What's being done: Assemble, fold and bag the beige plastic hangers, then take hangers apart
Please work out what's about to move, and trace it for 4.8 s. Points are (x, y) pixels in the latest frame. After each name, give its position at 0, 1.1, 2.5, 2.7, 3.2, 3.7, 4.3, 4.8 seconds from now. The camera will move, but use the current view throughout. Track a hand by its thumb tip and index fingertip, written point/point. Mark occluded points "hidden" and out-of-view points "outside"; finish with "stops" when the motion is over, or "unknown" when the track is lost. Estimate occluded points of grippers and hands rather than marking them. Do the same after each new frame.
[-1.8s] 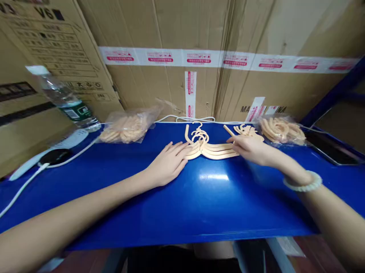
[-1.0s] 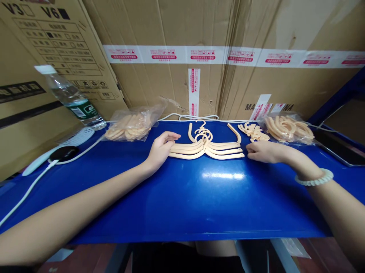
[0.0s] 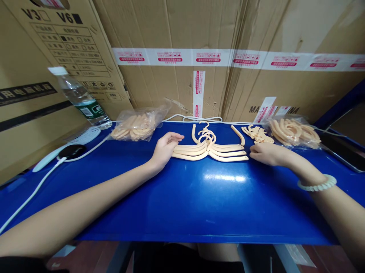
beige hanger arm: (193, 133) (193, 133) hidden (197, 129) (200, 153) (198, 154) (192, 160) (194, 164)
beige hanger hook: (205, 124) (205, 124) (208, 120) (217, 117) (222, 135) (225, 142) (218, 145) (222, 146)
right hand: (251, 153)/(255, 160) (251, 153)/(258, 163) (213, 120)/(210, 120) (225, 113)/(221, 114) (223, 145)/(223, 144) (216, 156)/(215, 156) (215, 158)/(217, 160) (214, 160)/(219, 162)

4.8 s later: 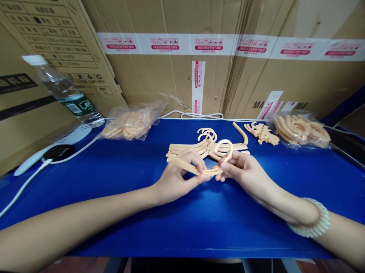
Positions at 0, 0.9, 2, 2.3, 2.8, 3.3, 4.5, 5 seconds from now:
beige hanger arm: (193, 168) (193, 151) (187, 149) (187, 149) (193, 150) (193, 150) hidden hidden
beige hanger hook: (226, 149) (213, 154) (199, 159) (202, 160) (205, 161) (212, 152) hidden hidden
beige hanger arm: (242, 133) (242, 133) (226, 133) (238, 148) (235, 153) (232, 150) hidden hidden
left hand: (208, 173)/(200, 176) (211, 174)/(202, 160) (209, 169)/(201, 154) (210, 170)/(202, 155) (211, 175)/(205, 163) (213, 173)/(203, 162) (182, 163)/(175, 165) (181, 152)/(178, 155)
right hand: (215, 164)/(221, 165) (239, 140)/(231, 141) (227, 154)/(228, 142) (216, 169)/(217, 164) (213, 176)/(213, 172) (210, 176)/(211, 169) (238, 167)/(240, 167) (239, 159)/(241, 160)

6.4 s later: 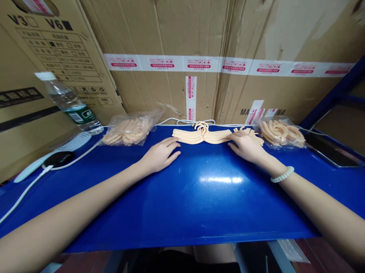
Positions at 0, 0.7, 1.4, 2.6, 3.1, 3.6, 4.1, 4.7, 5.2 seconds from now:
left hand: (179, 152)/(180, 147) (184, 158)/(188, 158) (184, 158)/(188, 158) (183, 157)/(188, 158) (183, 158)/(188, 158) (182, 155)/(187, 154) (182, 154)/(187, 152) (182, 155)/(187, 146) (181, 152)/(186, 148)
right hand: (229, 143)/(225, 140) (221, 155)/(218, 153) (219, 155)/(217, 152) (220, 159)/(222, 160) (220, 160)/(222, 161) (220, 159)/(221, 161) (219, 159)/(221, 161) (248, 136)/(246, 134) (249, 132)/(249, 134)

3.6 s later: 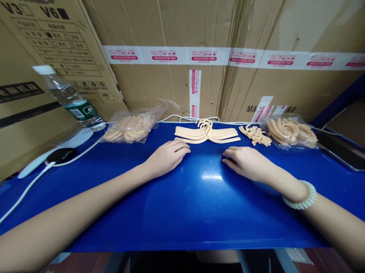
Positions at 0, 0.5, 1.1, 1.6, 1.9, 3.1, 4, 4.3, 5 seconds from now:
beige plastic hanger: (208, 139) (208, 139) (208, 139) (205, 140) (204, 142) (201, 137) (203, 137) (201, 132) (199, 128)
small beige hanger clip: hidden hidden hidden hidden (264, 119) (244, 125) (246, 127) (250, 125) (257, 127)
left hand: (185, 154)/(190, 153) (185, 153)/(190, 151) (185, 154)/(190, 144) (184, 151)/(189, 147) (182, 150)/(191, 147) (179, 146)/(187, 144) (180, 148)/(188, 146) (180, 148)/(189, 145) (181, 144)/(185, 142)
right hand: (224, 160)/(226, 161) (224, 159)/(226, 161) (255, 135)/(253, 133) (257, 131)/(256, 133) (261, 118)/(259, 118) (236, 137)/(240, 138) (233, 138)/(240, 138) (233, 136)/(242, 136) (256, 122)/(254, 122)

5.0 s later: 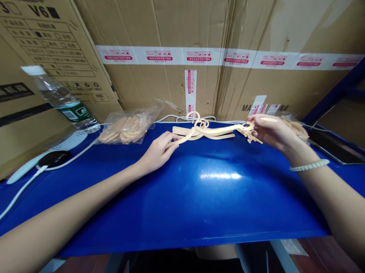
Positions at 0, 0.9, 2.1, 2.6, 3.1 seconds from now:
beige plastic hanger: (196, 127) (201, 150) stops
small beige hanger clip: (251, 125) (251, 154) (248, 150) stops
left hand: (178, 143)/(182, 141) (179, 154)/(181, 157) (176, 147)/(180, 148) stops
right hand: (251, 120)/(248, 120) (250, 153)/(252, 153) (267, 149)/(264, 152) stops

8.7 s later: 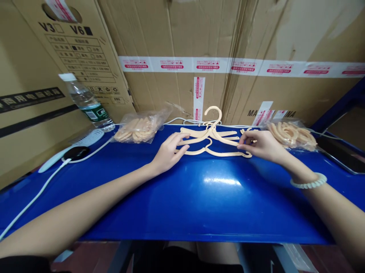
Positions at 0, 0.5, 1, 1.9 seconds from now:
beige plastic hanger: (210, 132) (206, 134) (204, 133) (202, 132)
small beige hanger clip: hidden hidden (253, 133) (263, 127)
right hand: (237, 146)/(242, 147) (261, 133)/(258, 134) (250, 137)/(248, 139) (241, 133)/(246, 133)

